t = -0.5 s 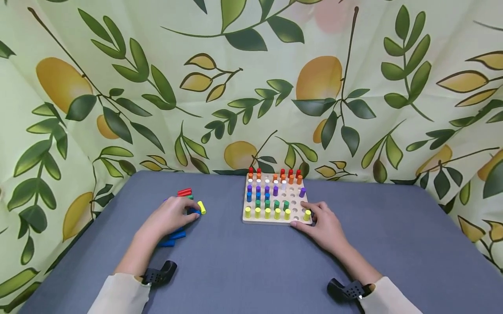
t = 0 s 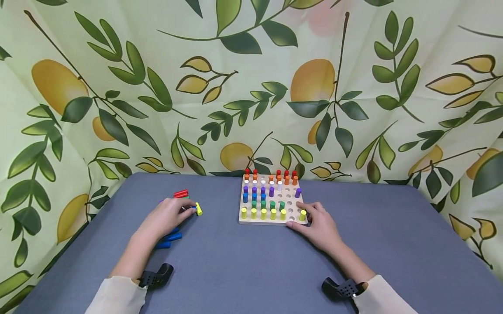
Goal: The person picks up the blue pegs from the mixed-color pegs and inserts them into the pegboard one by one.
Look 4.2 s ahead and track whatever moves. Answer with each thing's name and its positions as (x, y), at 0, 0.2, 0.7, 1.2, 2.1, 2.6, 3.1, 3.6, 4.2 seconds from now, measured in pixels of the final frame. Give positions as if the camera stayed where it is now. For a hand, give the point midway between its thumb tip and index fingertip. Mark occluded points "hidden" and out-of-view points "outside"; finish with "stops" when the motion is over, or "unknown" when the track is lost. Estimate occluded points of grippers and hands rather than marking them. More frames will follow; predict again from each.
blue peg: (191, 209) (191, 209) (198, 204) (239, 189) (279, 179) (275, 188) (271, 198) (271, 197) hidden
left hand: (196, 212) (195, 211) (200, 206) (242, 185) (285, 176) (279, 185) (277, 194) (277, 196) (277, 199)

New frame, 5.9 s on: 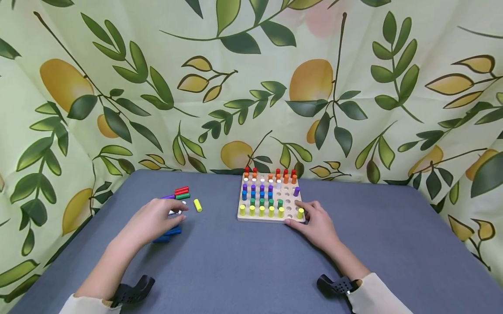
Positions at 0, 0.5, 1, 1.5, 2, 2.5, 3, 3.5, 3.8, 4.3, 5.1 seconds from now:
blue peg: (161, 239) (162, 239) (168, 232) (175, 227) (178, 226) (197, 230) (205, 220) (236, 195) (260, 187) (277, 181) (280, 190)
blue peg: (173, 231) (173, 231) (179, 226) (182, 220) stops
left hand: (187, 216) (168, 242) (174, 234) (176, 229) (180, 227) (202, 232) (211, 220) (241, 198) (264, 190) (283, 182) (285, 192)

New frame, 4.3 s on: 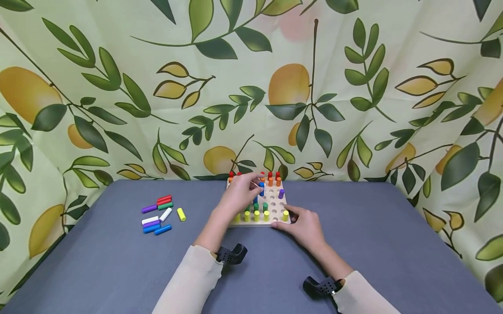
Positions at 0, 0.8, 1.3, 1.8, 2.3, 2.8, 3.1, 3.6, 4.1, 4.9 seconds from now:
blue peg: (260, 185) (265, 193) (265, 198) stops
blue peg: (163, 229) (163, 229) (163, 229) (163, 229) (163, 229) (163, 229) (163, 229) (165, 228) (168, 228) (171, 219)
left hand: (266, 185) (269, 195) (269, 199) (259, 200) (219, 208) (182, 216) (171, 219) (168, 224) (171, 228) (175, 222)

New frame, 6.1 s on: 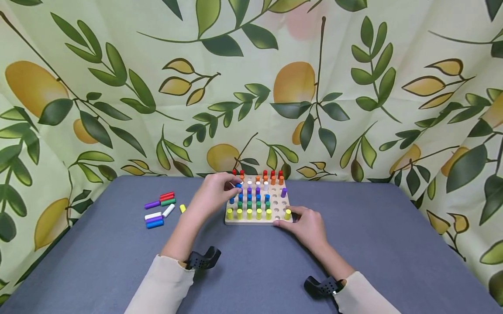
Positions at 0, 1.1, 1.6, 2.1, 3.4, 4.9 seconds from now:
blue peg: (238, 186) (275, 185) (275, 196) stops
left hand: (243, 189) (280, 186) (282, 194) (281, 196) (238, 194) (162, 226)

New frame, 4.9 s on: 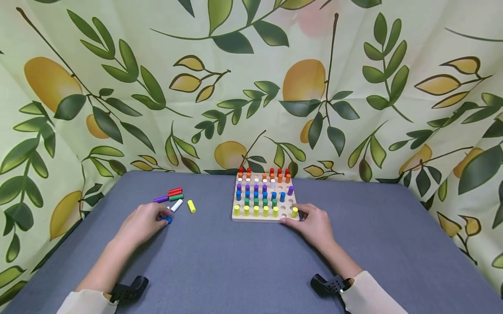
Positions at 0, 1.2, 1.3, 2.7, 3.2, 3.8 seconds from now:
blue peg: (167, 220) (196, 211) (202, 206) (281, 184) (292, 193) (293, 194)
left hand: (170, 221) (200, 212) (206, 206) (286, 187) (297, 192) (298, 195)

